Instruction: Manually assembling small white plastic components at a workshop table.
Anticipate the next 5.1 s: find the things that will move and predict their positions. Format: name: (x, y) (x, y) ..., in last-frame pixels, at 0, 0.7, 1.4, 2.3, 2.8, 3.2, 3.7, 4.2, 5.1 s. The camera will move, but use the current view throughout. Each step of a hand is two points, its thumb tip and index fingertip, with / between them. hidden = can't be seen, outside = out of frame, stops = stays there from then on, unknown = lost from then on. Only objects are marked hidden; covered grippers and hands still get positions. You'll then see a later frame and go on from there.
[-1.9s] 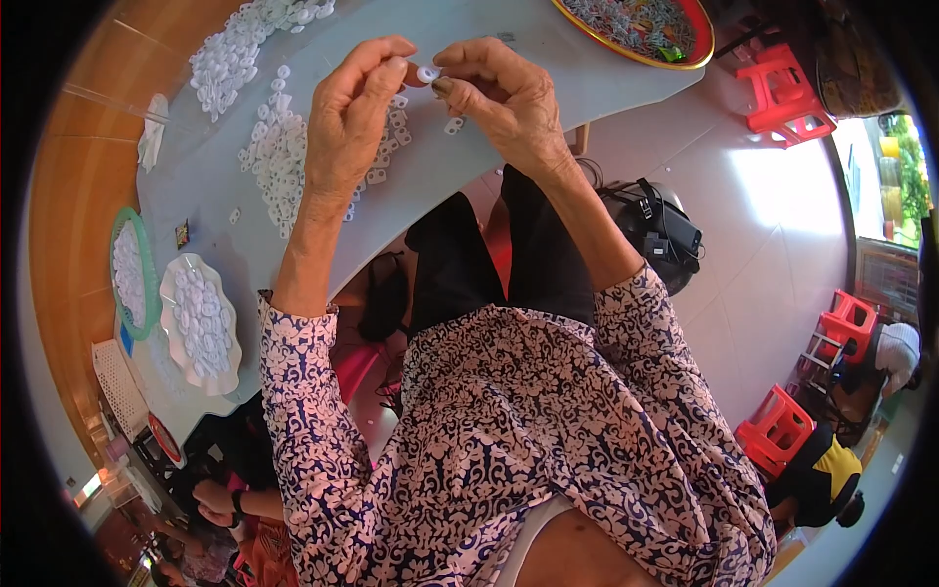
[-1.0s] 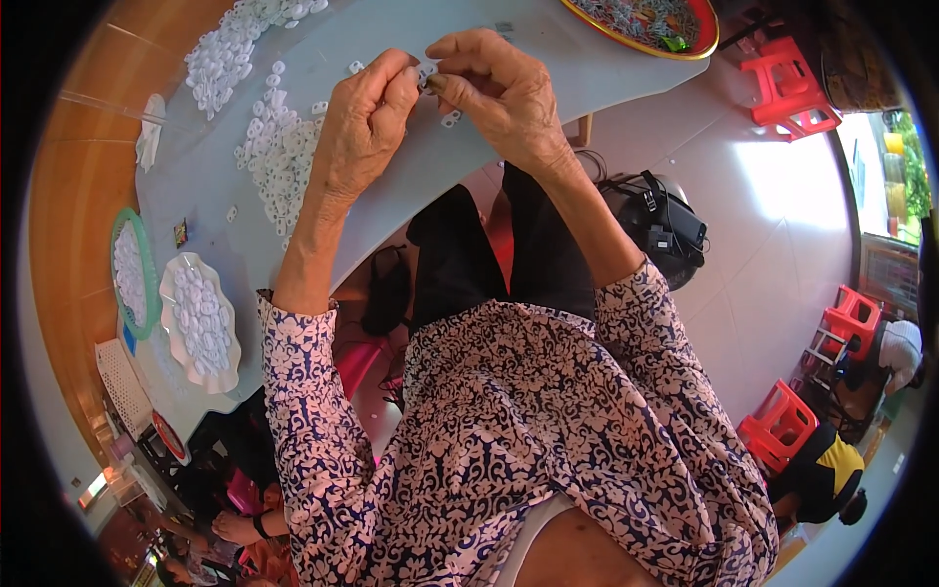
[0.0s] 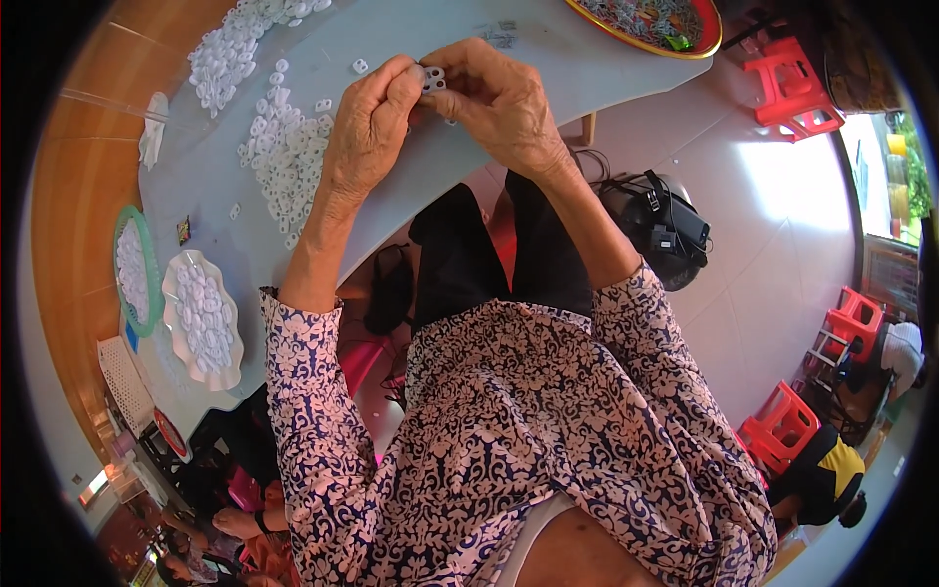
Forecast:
left hand: (416, 64)/(417, 86) (423, 78)/(416, 98) (431, 78)/(424, 90) (487, 139)/(479, 138) (495, 144)/(487, 146) (487, 140)/(479, 138) (343, 65)/(343, 62) (358, 77)/(357, 65) (358, 72)/(355, 68)
right hand: (424, 104)/(434, 70) (432, 107)/(450, 91) (447, 72)/(443, 67) (349, 45)/(347, 42) (329, 60)/(332, 61) (343, 51)/(348, 45) (434, 68)/(435, 59) stops

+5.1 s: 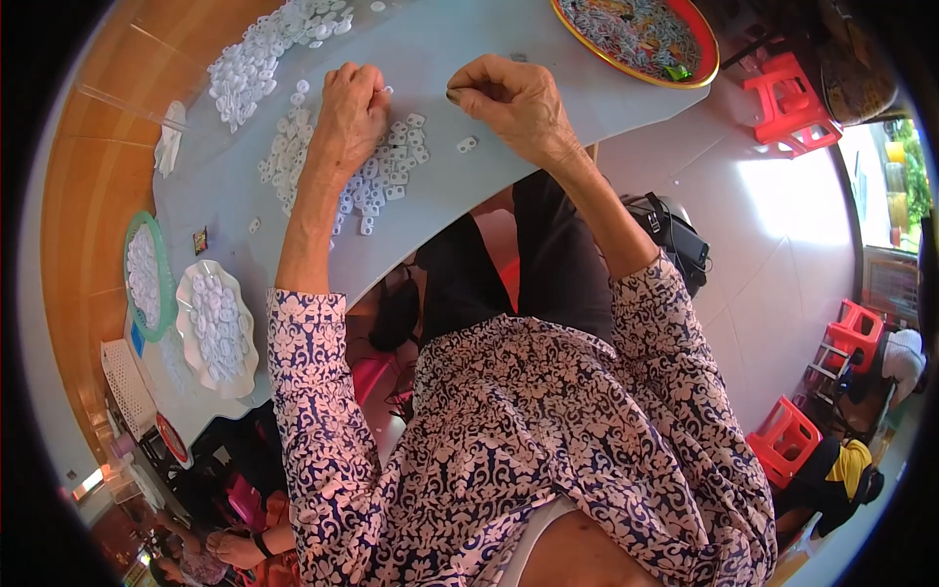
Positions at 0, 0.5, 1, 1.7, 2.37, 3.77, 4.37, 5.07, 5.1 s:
small white plastic piece with holes: (387, 90) (439, 88) (447, 84) (447, 96) (449, 102) (458, 108) stops
left hand: (380, 94)/(377, 90) (422, 96)/(430, 83) (445, 98)/(442, 91) (438, 88)/(436, 108) (435, 98)/(439, 113) (449, 106)/(449, 124) (452, 104)/(453, 118) (452, 104)/(447, 122) (451, 104)/(445, 122)
right hand: (459, 98)/(458, 90) (457, 98)/(449, 85) (464, 82)/(456, 83) (471, 80)/(459, 57) (470, 88)/(460, 62) (467, 90)/(463, 74) stops

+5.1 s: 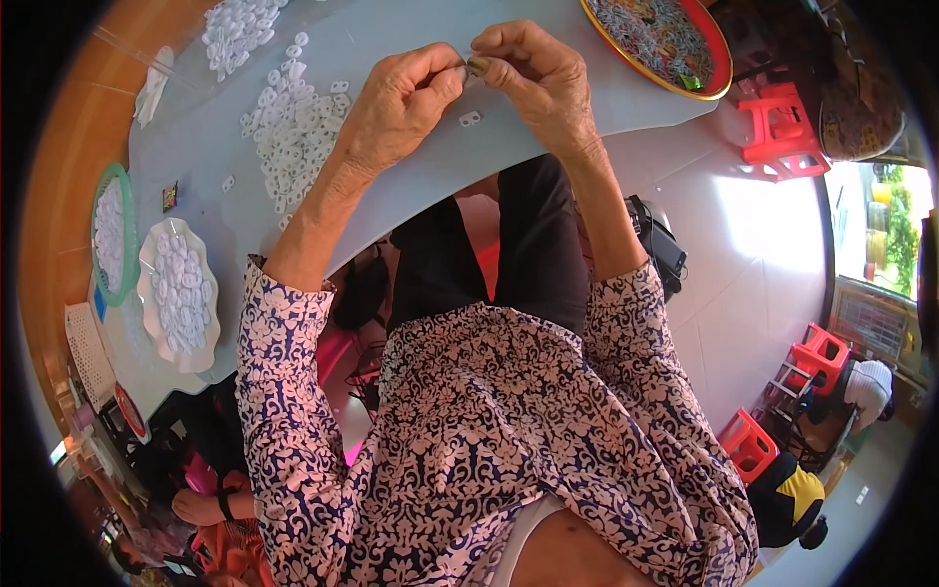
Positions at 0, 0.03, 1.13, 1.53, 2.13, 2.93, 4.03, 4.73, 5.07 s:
small white plastic piece with holes: (468, 72) (468, 72) (470, 67) (471, 71) (471, 74) (482, 67) (511, 34) (514, 53) (495, 50)
left hand: (460, 72)/(450, 90) (458, 71)/(448, 90) (455, 69)/(459, 78) (466, 83)/(451, 96) (459, 80)/(443, 100) (471, 77)/(468, 95) (356, 61)/(355, 56) (356, 122)/(364, 106) (353, 117)/(359, 101)
right hand: (478, 62)/(476, 46) (477, 61)/(476, 47) (481, 48)/(475, 59) (471, 56)/(478, 68) (472, 54)/(475, 67) (487, 50)/(489, 67) (518, 32)/(505, 35) (520, 49)/(510, 51) (498, 50)/(491, 48)

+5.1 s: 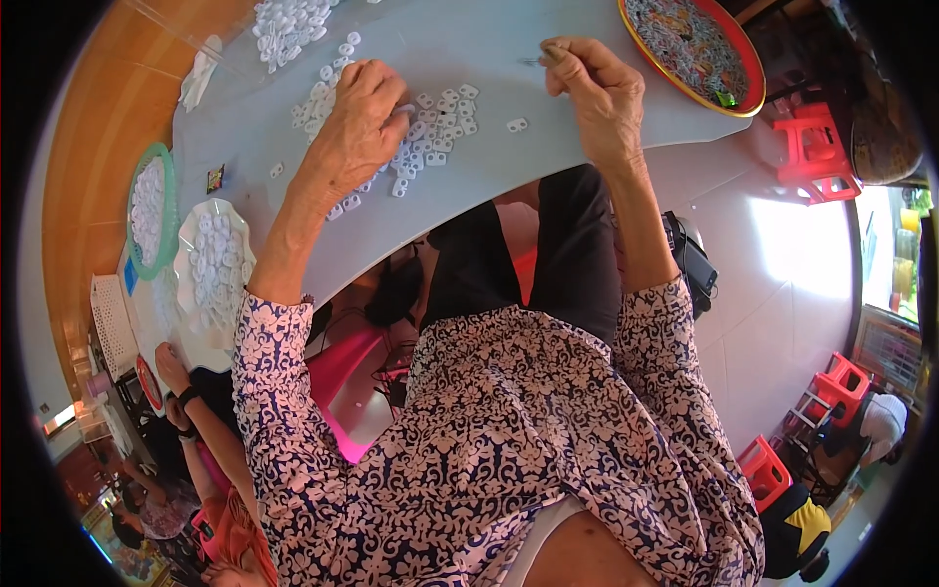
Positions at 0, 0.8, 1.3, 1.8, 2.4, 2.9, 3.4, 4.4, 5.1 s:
small white plastic piece with holes: (546, 53) (538, 60) (533, 65) (525, 56) (511, 64) (509, 63) (508, 59) (501, 60) (500, 61)
small white oval plastic piece: (399, 109) (517, 62) (498, 50) (486, 39) (492, 43) (496, 50) (500, 42) (499, 45) (498, 50)
left hand: (397, 112)/(404, 95) (499, 61)/(514, 58) (500, 61)/(515, 58) (472, 43)/(478, 33) (476, 46)/(481, 34) (484, 49)/(487, 38) (494, 40)/(492, 63) (492, 40)/(481, 70) (487, 40)/(481, 71)
right hand: (549, 53)/(542, 50) (546, 61)/(530, 53) (538, 61)/(526, 55) (525, 58)/(517, 42) (520, 72)/(508, 37) (519, 67)/(501, 38) (508, 62)/(502, 36) (516, 60)/(504, 34) (495, 75)/(495, 38)

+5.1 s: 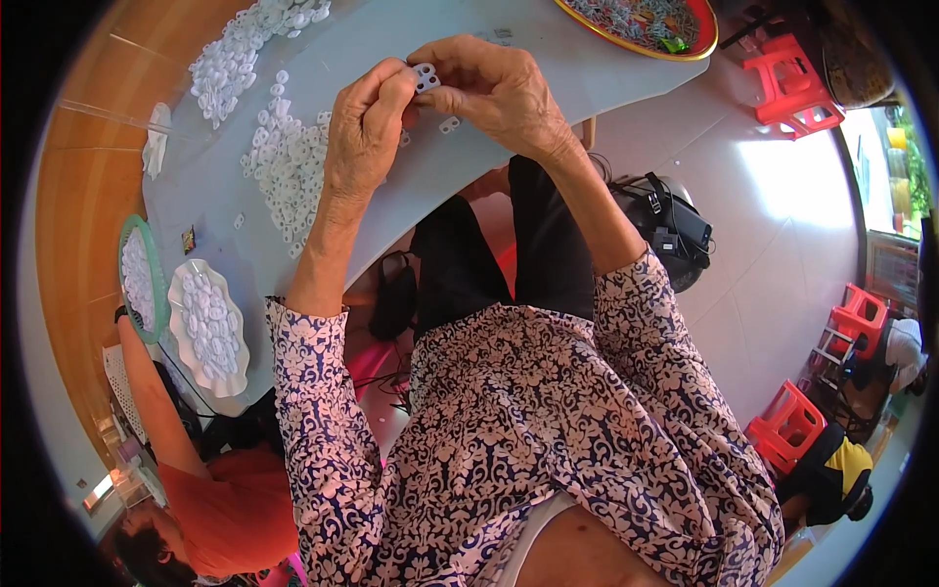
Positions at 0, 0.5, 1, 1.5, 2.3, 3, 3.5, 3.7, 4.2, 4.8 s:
small white plastic piece with holes: (427, 82) (427, 84) (430, 86) (427, 87) (426, 77) (423, 82) (422, 82) (423, 84) (423, 81) outside
small white oval plastic piece: (423, 72) (424, 75) (429, 82) (427, 84) (426, 71) (423, 77) (422, 79) (423, 82) (424, 78) outside
left hand: (409, 67)/(412, 95) (405, 66)/(399, 97) (409, 77)/(406, 105) (409, 82)/(412, 106) (412, 72)/(418, 93) (411, 75)/(416, 97) (407, 76)/(407, 101) (405, 76)/(406, 103) (417, 88)/(417, 98) (416, 97)/(421, 111)
right hand: (425, 96)/(418, 61) (422, 98)/(417, 63) (423, 102)/(423, 78) (422, 99)/(424, 86) (435, 73)/(422, 68) (439, 80)/(427, 52) (429, 100)/(417, 73) (432, 101)/(418, 75) (434, 76)/(427, 79) outside

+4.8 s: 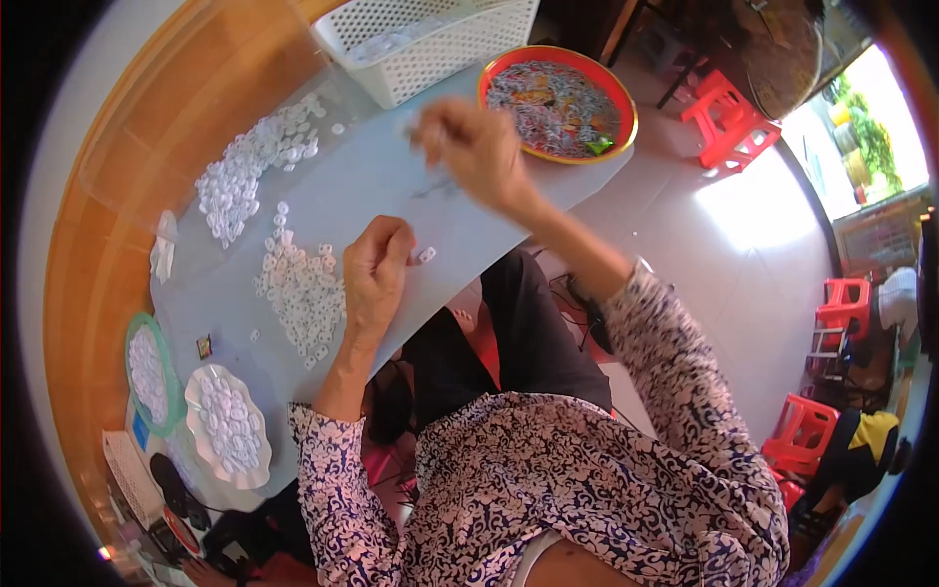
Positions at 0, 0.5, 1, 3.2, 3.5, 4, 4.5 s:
small white plastic piece with holes: (409, 131) (352, 77) hidden hidden hidden hidden hidden
small white oval plastic piece: (409, 131) (352, 77) hidden hidden hidden hidden hidden
left hand: (404, 229)/(409, 240) (424, 228)/(432, 239) (446, 237)/(447, 244) (342, 199)/(358, 211) (348, 199)/(363, 212) (372, 203)/(380, 202) (382, 209)/(393, 212)
right hand: (417, 130)/(419, 131) (362, 77)/(360, 80) (322, 170)/(306, 173) (394, 221)/(383, 216) (400, 228)/(394, 217) (386, 189)/(389, 200) (400, 126)/(392, 127)

